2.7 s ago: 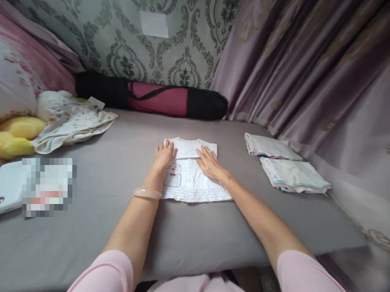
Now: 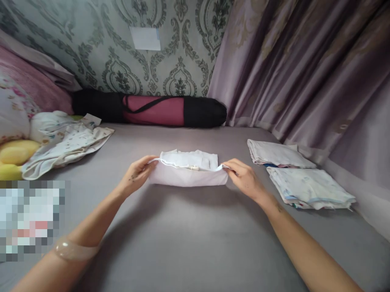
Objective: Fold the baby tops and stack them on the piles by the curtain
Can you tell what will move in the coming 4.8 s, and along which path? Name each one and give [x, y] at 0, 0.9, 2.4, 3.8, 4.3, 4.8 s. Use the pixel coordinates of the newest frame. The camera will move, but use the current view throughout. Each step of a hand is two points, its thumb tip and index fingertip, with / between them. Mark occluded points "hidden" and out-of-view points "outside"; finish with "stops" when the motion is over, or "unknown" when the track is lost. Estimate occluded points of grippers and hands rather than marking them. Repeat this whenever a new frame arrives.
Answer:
white baby top with bear print: [189, 169] [189, 164] [191, 164] [191, 191] [186, 191] [186, 190]
left hand: [159, 163]/[161, 162] [161, 152]/[158, 148] [180, 167]/[178, 156] [165, 210]/[183, 202] [238, 238]/[235, 210] [239, 240]/[236, 212]
right hand: [227, 169]/[219, 167] [218, 153]/[217, 151] [215, 155]/[212, 154] [234, 184]/[226, 180] [220, 173]/[219, 172] [222, 172]/[219, 171]

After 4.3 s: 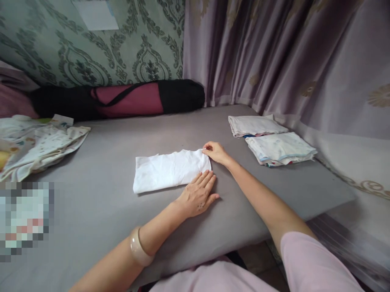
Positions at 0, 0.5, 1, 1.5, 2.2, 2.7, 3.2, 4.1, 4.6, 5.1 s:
left hand: [219, 197]/[217, 177] [220, 198]/[218, 179] [181, 171]/[177, 161] [180, 167]/[175, 158] [171, 165]/[167, 156] [176, 166]/[170, 157] [163, 162]/[154, 154] [157, 157]/[152, 149] [158, 161]/[160, 153] [149, 164]/[155, 160]
right hand: [203, 150]/[203, 149] [205, 149]/[203, 149] [184, 165]/[179, 160] [184, 165]/[180, 157] [174, 168]/[173, 156] [184, 165]/[184, 153] [190, 160]/[193, 149] [182, 160]/[182, 146] [174, 170]/[170, 159] [198, 154]/[195, 151]

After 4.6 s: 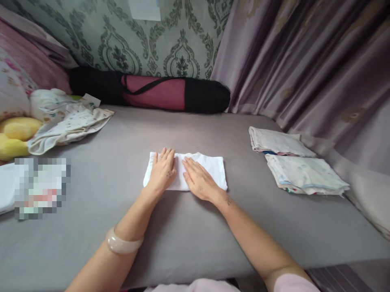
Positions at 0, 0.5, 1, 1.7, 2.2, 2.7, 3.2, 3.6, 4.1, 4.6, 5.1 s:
white baby top with bear print: [183, 172] [188, 172] [188, 172] [191, 163] [194, 165] [194, 165] [189, 165] stops
left hand: [172, 160]/[175, 151] [162, 160]/[168, 156] [162, 159]/[166, 156] [157, 166]/[165, 168] [165, 160]/[174, 159] [179, 159]/[176, 151] [175, 160]/[174, 151] [166, 161]/[168, 154] [152, 155]/[158, 147] [143, 150]/[147, 146] [149, 150]/[153, 146]
right hand: [187, 172]/[184, 160] [213, 161]/[210, 156] [218, 163]/[213, 160] [229, 171]/[219, 170] [225, 158]/[219, 157] [216, 153]/[213, 152] [207, 154]/[204, 147] [180, 162]/[184, 150] [170, 158]/[175, 148] [160, 156]/[165, 146] [168, 155]/[172, 142]

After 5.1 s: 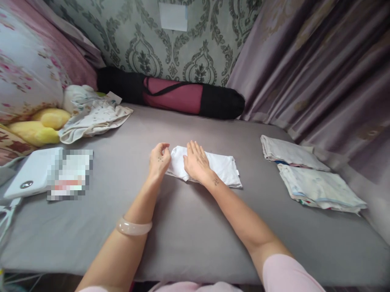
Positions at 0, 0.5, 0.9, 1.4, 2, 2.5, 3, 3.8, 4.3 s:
white baby top with bear print: [204, 167] [209, 169] [210, 169] [211, 167] [215, 168] [229, 174] [269, 180] [314, 155] [310, 149]
left hand: [167, 149]/[170, 145] [181, 157]/[185, 153] [183, 159]/[186, 155] [183, 159]/[186, 155] [177, 158]/[168, 155] unknown
right hand: [184, 156]/[188, 144] [199, 160]/[201, 150] [208, 164]/[210, 155] [220, 167]/[223, 158] [233, 169]/[235, 170] [232, 173]/[231, 168] [262, 181]/[260, 175] [339, 170]/[333, 163] [345, 157]/[333, 151]

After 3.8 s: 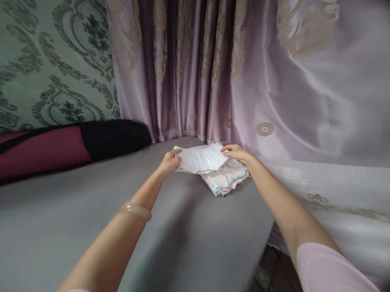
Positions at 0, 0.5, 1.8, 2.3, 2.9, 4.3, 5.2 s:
white baby top with bear print: [200, 159] [203, 150] [200, 154] [161, 181] stops
left hand: [180, 161]/[182, 151] [191, 158]/[188, 147] [133, 208]/[138, 198] [123, 208]/[121, 206] [86, 227]/[96, 216] unknown
right hand: [224, 156]/[220, 152] [225, 143]/[220, 141] [181, 164]/[182, 157] [136, 225]/[138, 208] [131, 232]/[134, 211] [129, 232]/[133, 212] [4, 247]/[23, 229]

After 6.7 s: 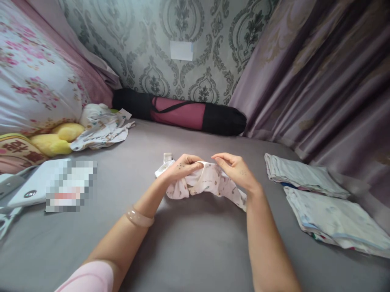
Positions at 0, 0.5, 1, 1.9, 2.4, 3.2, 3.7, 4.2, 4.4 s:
pale pink patterned baby top: [206, 180] [207, 170] [233, 162] [234, 171] [207, 189] [208, 191] [212, 190] [222, 174] [224, 160]
left hand: [203, 165]/[205, 170] [202, 158]/[201, 156] [225, 190]/[227, 172] [199, 155]/[195, 157] [192, 157]/[193, 153] [190, 153]/[185, 157] [191, 145]/[189, 151] [195, 125]/[192, 129] [193, 115]/[193, 118]
right hand: [216, 160]/[211, 160] [217, 153]/[216, 155] [258, 140]/[254, 143] [308, 143]/[298, 147] [241, 154]/[241, 157] [239, 158]/[238, 161] [250, 158]/[247, 157] [270, 146]/[265, 143] [276, 132]/[270, 132]

